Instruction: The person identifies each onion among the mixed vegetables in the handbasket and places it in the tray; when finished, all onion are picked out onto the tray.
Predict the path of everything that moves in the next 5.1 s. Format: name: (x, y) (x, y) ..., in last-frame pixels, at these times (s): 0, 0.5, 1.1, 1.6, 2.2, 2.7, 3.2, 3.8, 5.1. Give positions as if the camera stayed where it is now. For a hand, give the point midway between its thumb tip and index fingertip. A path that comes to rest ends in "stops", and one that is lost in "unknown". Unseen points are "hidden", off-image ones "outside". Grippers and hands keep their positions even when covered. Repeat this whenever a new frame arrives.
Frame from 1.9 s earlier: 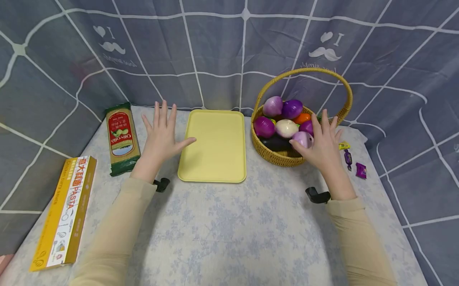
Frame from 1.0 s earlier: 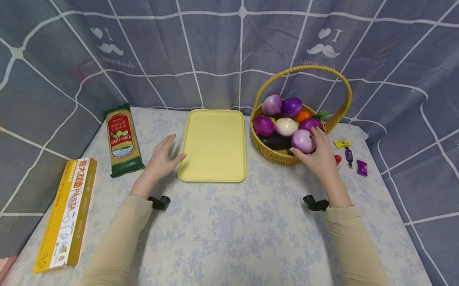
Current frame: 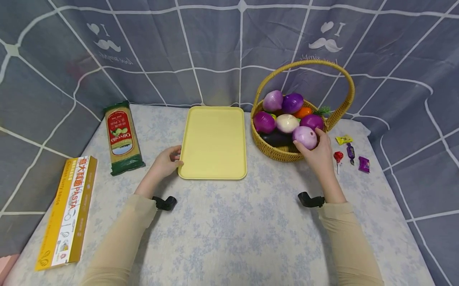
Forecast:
yellow plastic tray: (214, 142) (215, 148) (218, 154) stops
pale lilac onion: (305, 138) (304, 138) (296, 133) (254, 132) (218, 131) (212, 132) stops
left hand: (178, 154) (179, 160) (181, 165) stops
right hand: (305, 134) (305, 135) (297, 131) (255, 131) (216, 128) (210, 129) (209, 128) (219, 130) (269, 117)

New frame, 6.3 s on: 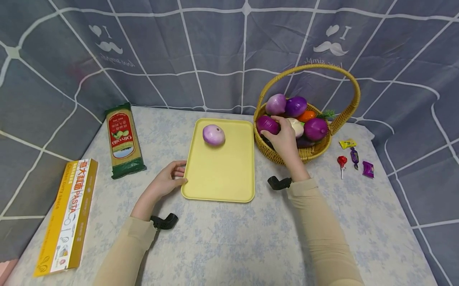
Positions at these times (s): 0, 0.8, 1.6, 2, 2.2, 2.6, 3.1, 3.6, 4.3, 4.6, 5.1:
magenta onion: (268, 126) (269, 126) (228, 143) (218, 150) (214, 153) (209, 158) stops
right hand: (265, 124) (268, 123) (227, 140) (218, 147) (213, 150) (209, 154) (210, 152) (218, 146) (277, 123) (291, 122) (291, 123)

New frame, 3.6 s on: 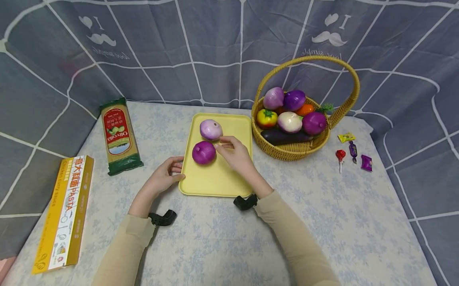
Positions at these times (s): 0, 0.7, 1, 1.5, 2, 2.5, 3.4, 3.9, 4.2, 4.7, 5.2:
white and purple onion: (290, 122) (290, 122) (290, 122) (289, 122) (288, 121) (287, 121) (263, 122) (236, 125) (232, 128) stops
right hand: (215, 142) (275, 118) (290, 117) (290, 117) (285, 116) (284, 118) (258, 120) (233, 122) (229, 125) stops

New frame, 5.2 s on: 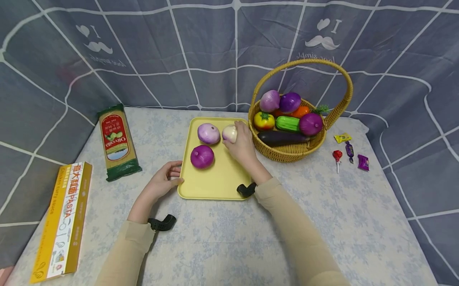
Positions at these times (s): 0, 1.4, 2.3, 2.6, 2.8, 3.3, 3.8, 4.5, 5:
magenta onion: (311, 124) (311, 124) (308, 121) (306, 121) (306, 121) (306, 122) (300, 125) (262, 134) (240, 144)
right hand: (227, 131) (312, 119) (304, 120) (303, 119) (303, 120) (302, 120) (297, 121) (260, 131) (237, 142)

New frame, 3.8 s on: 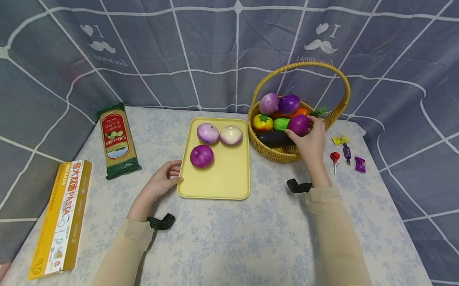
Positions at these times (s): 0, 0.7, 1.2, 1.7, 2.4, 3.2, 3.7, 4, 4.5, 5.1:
magenta onion: (299, 126) (261, 134) (240, 144) (234, 152) (230, 155) stops
right hand: (296, 122) (260, 131) (237, 142) (228, 150) (225, 154) (232, 144) (264, 108) (268, 102) stops

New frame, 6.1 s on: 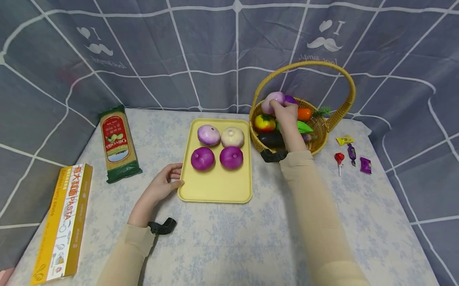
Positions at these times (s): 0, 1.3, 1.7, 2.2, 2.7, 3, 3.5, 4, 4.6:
large light purple onion: (273, 102) (224, 169) (214, 181) (205, 184) stops
dark violet onion: (289, 100) (289, 100) (289, 100) (289, 100) (289, 100) (289, 100) (289, 100) (289, 100) (278, 108)
right hand: (277, 103) (226, 172) (212, 185) (199, 189) (201, 185) (204, 184) (243, 137) (282, 105) (282, 101)

